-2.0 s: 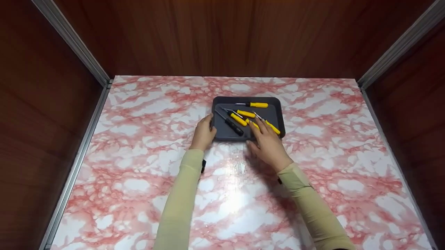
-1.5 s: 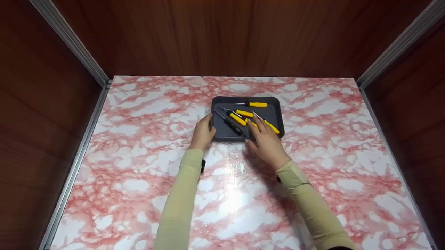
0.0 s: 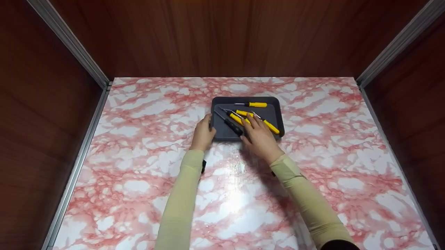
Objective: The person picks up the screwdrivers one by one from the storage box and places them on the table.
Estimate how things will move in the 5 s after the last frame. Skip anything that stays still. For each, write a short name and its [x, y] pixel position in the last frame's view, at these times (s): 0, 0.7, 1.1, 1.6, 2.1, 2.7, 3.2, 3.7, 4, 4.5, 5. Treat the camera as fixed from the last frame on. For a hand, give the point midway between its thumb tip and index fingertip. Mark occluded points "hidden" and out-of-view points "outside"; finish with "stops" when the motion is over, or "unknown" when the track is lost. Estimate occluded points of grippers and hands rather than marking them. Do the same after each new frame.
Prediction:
right hand: [245, 126] [242, 125] [241, 124] [239, 124] [237, 124] stops

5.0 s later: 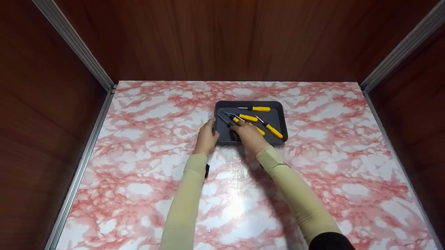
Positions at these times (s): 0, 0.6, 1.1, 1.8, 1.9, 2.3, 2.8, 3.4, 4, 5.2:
black-handled screwdriver: [232, 127] [231, 127] [233, 126] [234, 127] [234, 127] [235, 128] [236, 129] [236, 130] [238, 130] [242, 131]
right hand: [238, 127] [238, 128] [239, 125] [240, 124] [240, 124] [241, 124] [242, 124] [244, 125] [247, 127] [254, 134]

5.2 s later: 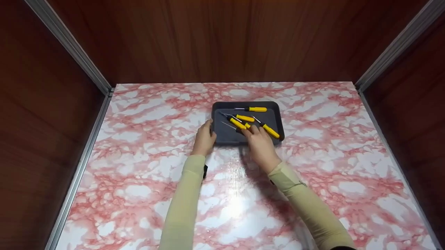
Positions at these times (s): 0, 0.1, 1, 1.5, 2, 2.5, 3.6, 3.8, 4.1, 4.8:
black-handled screwdriver: [239, 131] [240, 132] [244, 143] [243, 156] [241, 160] [238, 162] [232, 165] stops
right hand: [250, 134] [251, 135] [254, 146] [252, 158] [251, 161] [247, 163] [240, 169] [239, 171] [239, 174] [240, 176]

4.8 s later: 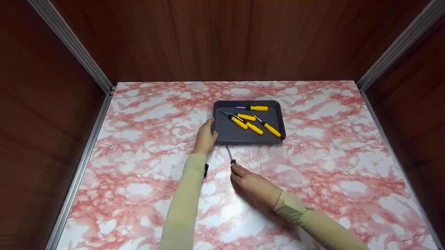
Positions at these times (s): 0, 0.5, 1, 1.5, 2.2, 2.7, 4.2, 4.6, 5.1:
right hand: [241, 174] [238, 174] [233, 175] [232, 176] [233, 176] [236, 168] [249, 152] [252, 148] [256, 142]

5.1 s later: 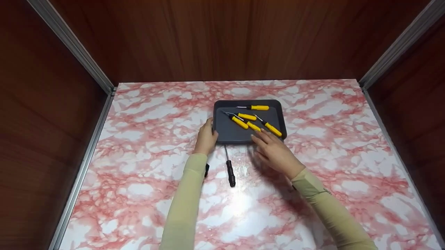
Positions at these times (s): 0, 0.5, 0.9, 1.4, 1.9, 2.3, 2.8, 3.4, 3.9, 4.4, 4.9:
right hand: [256, 142] [260, 138] [262, 137] [263, 135] [265, 131] [267, 128] [268, 127] stops

